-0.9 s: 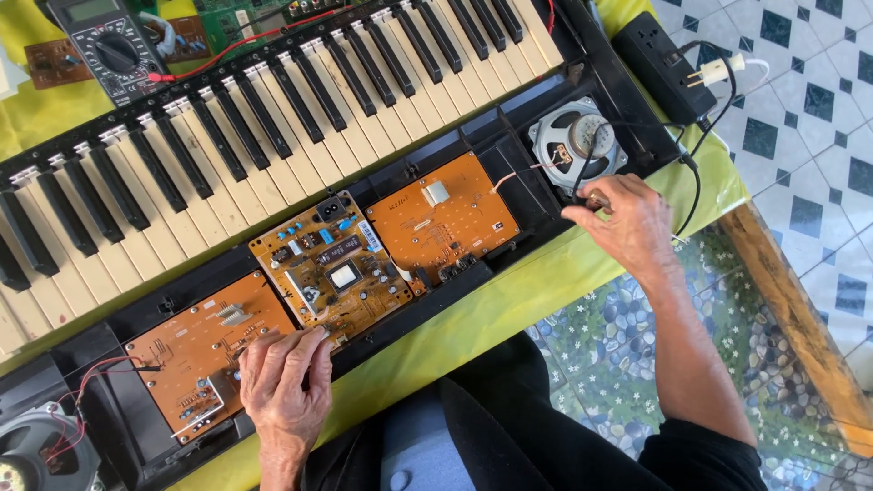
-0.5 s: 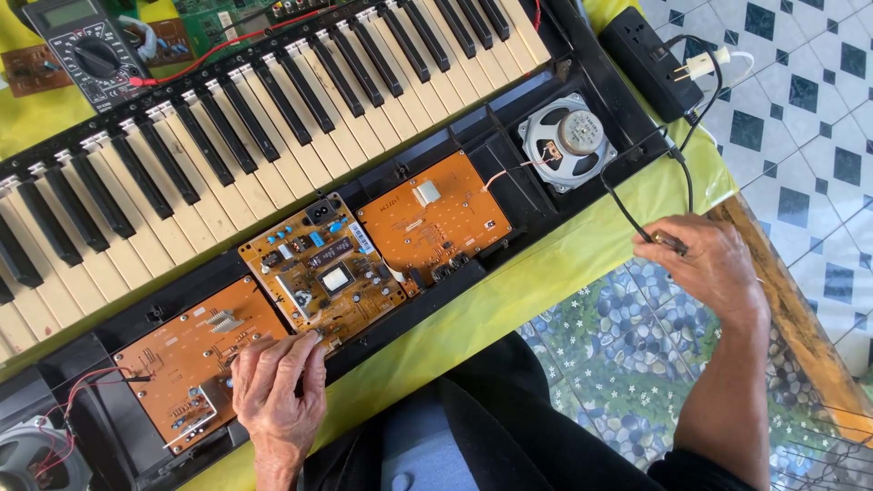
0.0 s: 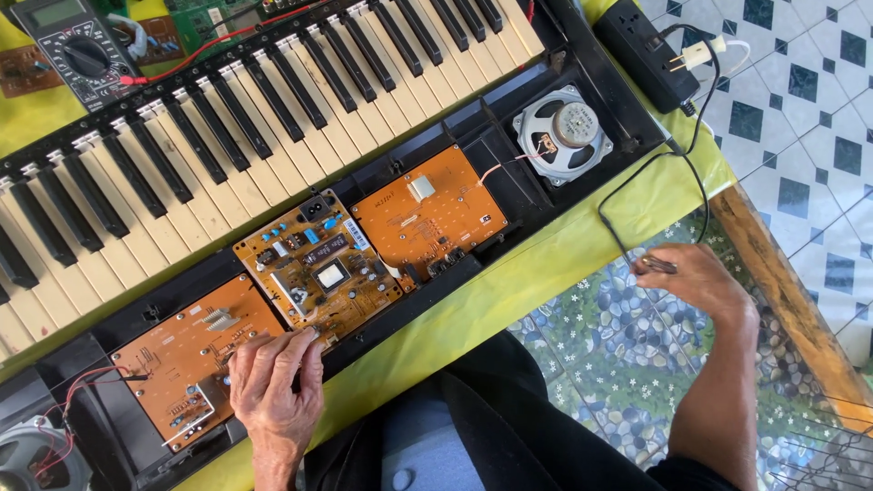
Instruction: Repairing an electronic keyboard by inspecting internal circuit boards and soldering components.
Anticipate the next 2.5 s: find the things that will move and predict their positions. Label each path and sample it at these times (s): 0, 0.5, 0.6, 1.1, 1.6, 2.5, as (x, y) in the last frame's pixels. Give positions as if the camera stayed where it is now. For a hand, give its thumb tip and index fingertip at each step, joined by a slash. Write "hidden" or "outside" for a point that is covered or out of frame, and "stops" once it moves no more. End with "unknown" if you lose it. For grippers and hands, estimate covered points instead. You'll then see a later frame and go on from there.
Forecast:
black power cord: (675, 153) (604, 225) stops
slim metal hand tool: (659, 265) (680, 138) (678, 132) (692, 116) (532, 210) (282, 374)
left hand: (319, 339)/(310, 329) (319, 340)/(310, 329) (319, 340)/(312, 329) (318, 340)/(308, 332) (303, 350)/(295, 339) (215, 427)/(218, 407)
right hand: (639, 283)/(643, 265) (671, 148)/(676, 136) (673, 147)/(676, 134) (687, 114)/(698, 115) (548, 211)/(552, 199) (301, 411)/(293, 404)

